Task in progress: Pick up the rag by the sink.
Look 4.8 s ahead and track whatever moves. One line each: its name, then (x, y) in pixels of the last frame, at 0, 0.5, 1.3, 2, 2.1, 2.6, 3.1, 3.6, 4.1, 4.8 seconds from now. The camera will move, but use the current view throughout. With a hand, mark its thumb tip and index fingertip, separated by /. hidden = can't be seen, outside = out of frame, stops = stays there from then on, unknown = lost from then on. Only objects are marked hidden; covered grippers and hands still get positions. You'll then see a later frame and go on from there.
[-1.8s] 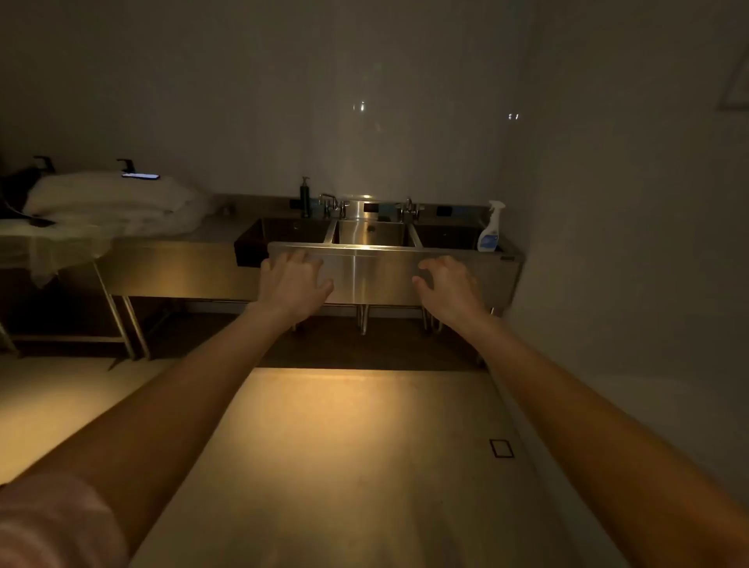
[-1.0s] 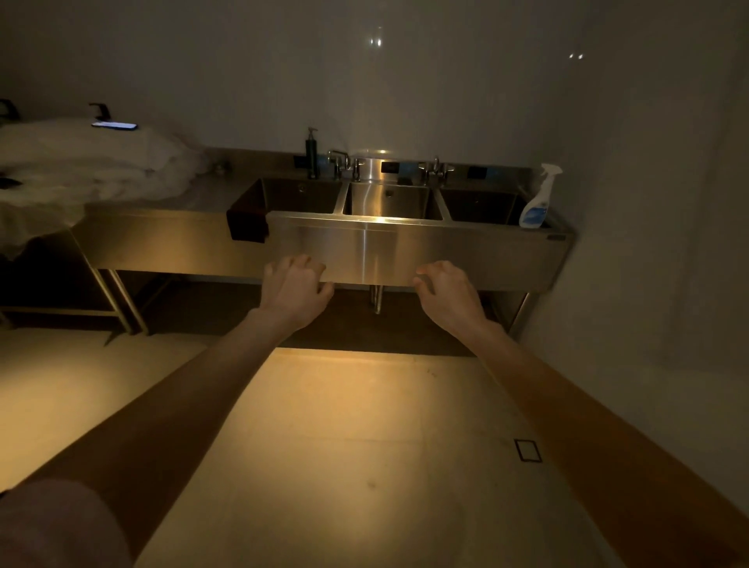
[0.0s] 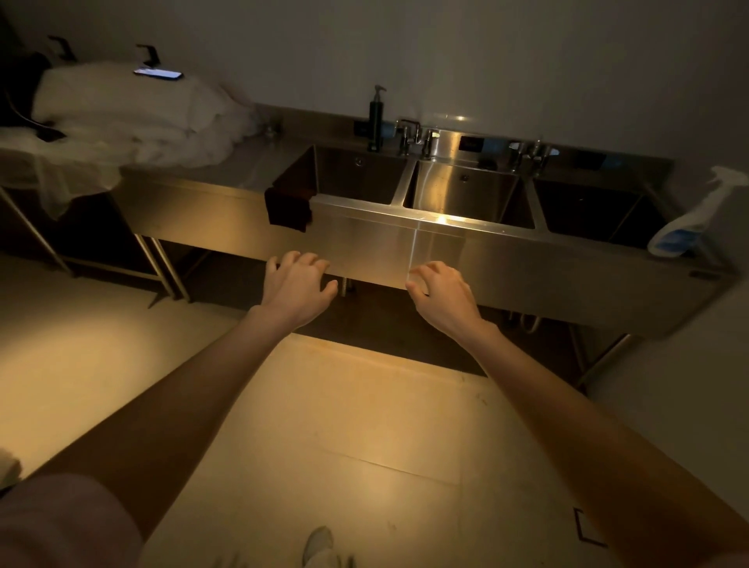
dark brown rag: (289, 207) (289, 207) (289, 207) (289, 207) (289, 207) (289, 207) (289, 207) (289, 206) (293, 205) (319, 169)
left hand: (336, 280)/(326, 261) (289, 234)/(283, 220) (305, 202)/(299, 196) (286, 188)/(281, 182) (280, 181)/(275, 176) (262, 173)/(258, 171) (261, 175)/(257, 173) (258, 179)/(255, 177) (260, 174)/(257, 172) (287, 159)/(285, 156)
right hand: (407, 281)/(409, 270) (348, 237)/(355, 230) (351, 198)/(354, 194) (329, 186)/(331, 184) (323, 179)/(325, 176) (293, 173)/(298, 168) (282, 203)/(286, 182) (287, 203)/(288, 192) (297, 201)/(290, 193) (326, 155)/(317, 147)

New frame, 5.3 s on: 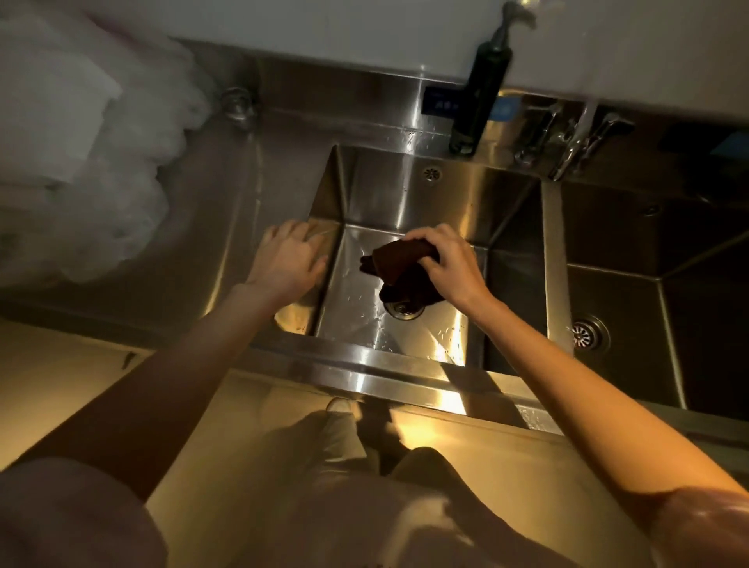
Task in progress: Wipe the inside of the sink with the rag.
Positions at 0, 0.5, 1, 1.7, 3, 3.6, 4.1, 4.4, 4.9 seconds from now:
dark brown rag: (405, 271) (385, 255) (362, 278) (376, 264) (365, 256) (362, 267) (360, 271) (360, 253) (382, 271)
left hand: (325, 254)/(320, 233) (320, 219)/(324, 205) (328, 227)/(329, 221) (329, 222)/(329, 221) (327, 223)/(330, 220) (328, 223)/(330, 222) (333, 222)/(330, 223) stops
right hand: (425, 261)/(405, 238) (399, 247)/(387, 224) (379, 267)/(360, 255) (386, 245)/(381, 232) (370, 264)/(354, 247) (364, 276)/(355, 257) (359, 280)/(353, 267) (359, 260)/(352, 245) (380, 284)/(376, 266)

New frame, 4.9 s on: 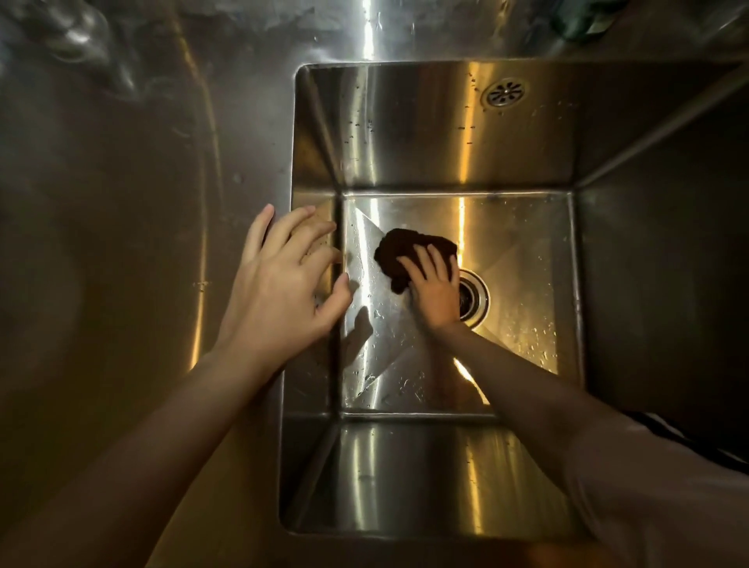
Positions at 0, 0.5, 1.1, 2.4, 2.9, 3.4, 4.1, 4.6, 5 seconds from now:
dark brown rag: (413, 256) (452, 214) (457, 213) (490, 221) (519, 254) (542, 231) (502, 218) (527, 223) (405, 218)
right hand: (417, 284)/(405, 255) (460, 238)/(450, 210) (469, 230)/(455, 204) (480, 232)/(484, 212) (500, 268)/(515, 248) (533, 244)/(555, 226) (488, 232)/(496, 210) (516, 238)/(528, 216) (389, 237)/(391, 212)

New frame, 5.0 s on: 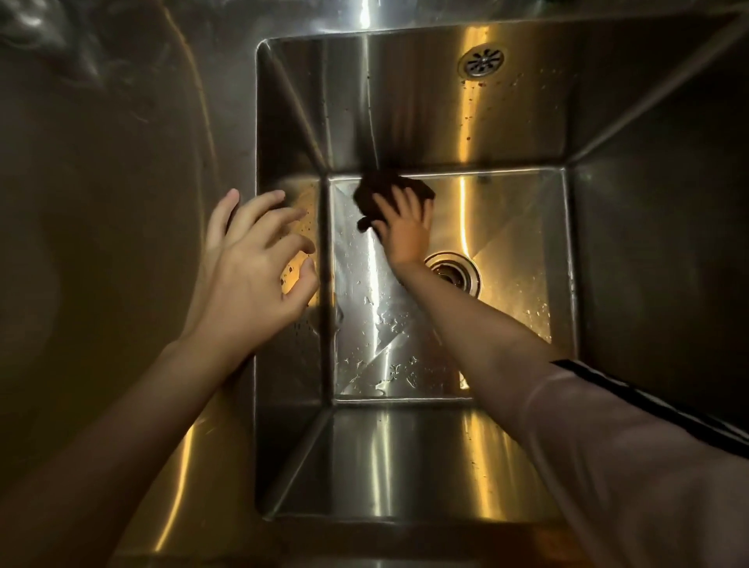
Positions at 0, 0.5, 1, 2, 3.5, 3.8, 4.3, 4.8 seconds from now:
dark brown rag: (392, 201) (429, 198) (360, 208) (376, 306) (360, 337) (359, 354) (359, 330) (397, 371)
right hand: (376, 221)/(378, 196) (416, 212)/(422, 190) (348, 232)/(345, 210) (376, 340)/(371, 314) (364, 361)/(360, 342) (364, 374)/(355, 360) (355, 358)/(352, 340) (409, 401)/(396, 387)

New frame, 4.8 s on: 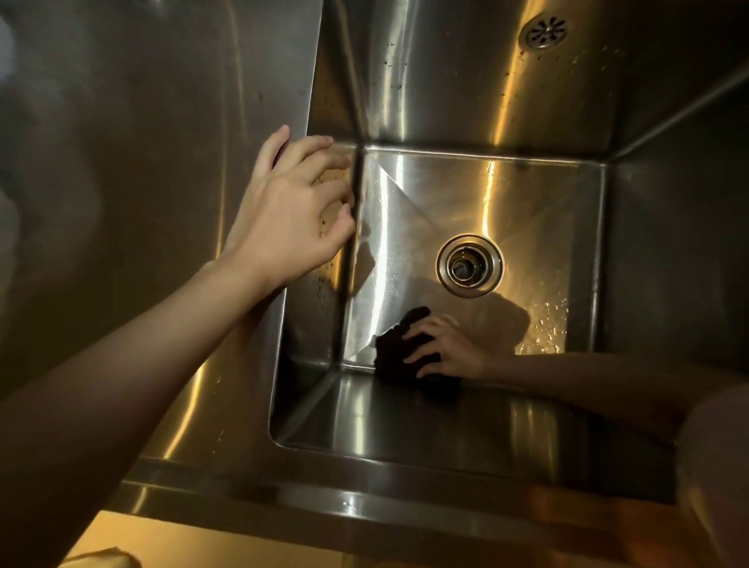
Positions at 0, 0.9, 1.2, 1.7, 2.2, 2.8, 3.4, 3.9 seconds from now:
dark brown rag: (408, 344) (435, 323) (376, 302) (447, 306) (408, 303) (414, 304) (420, 307) (434, 308)
left hand: (345, 203)/(341, 203) (349, 200)/(343, 204) (348, 202)/(341, 203) (349, 201)/(344, 202) (347, 203)/(341, 206) (346, 204)/(348, 202) (369, 199)/(374, 202) (369, 208)/(376, 214)
right hand: (416, 374)/(406, 360) (443, 342)/(432, 332) (381, 323)/(371, 311) (448, 327)/(444, 313) (401, 327)/(403, 300) (380, 227)/(426, 206) (406, 279)/(436, 297) (414, 278)/(449, 302)

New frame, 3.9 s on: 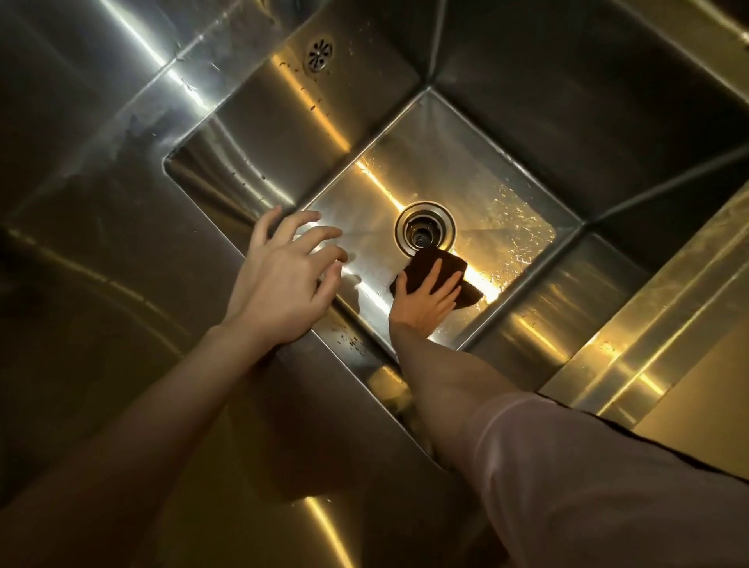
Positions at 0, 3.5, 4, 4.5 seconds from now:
dark brown rag: (435, 280) (511, 246) (500, 210) (497, 181)
right hand: (402, 276)/(439, 266) (485, 230)/(525, 237) (465, 204)/(506, 197) (467, 184)/(504, 170)

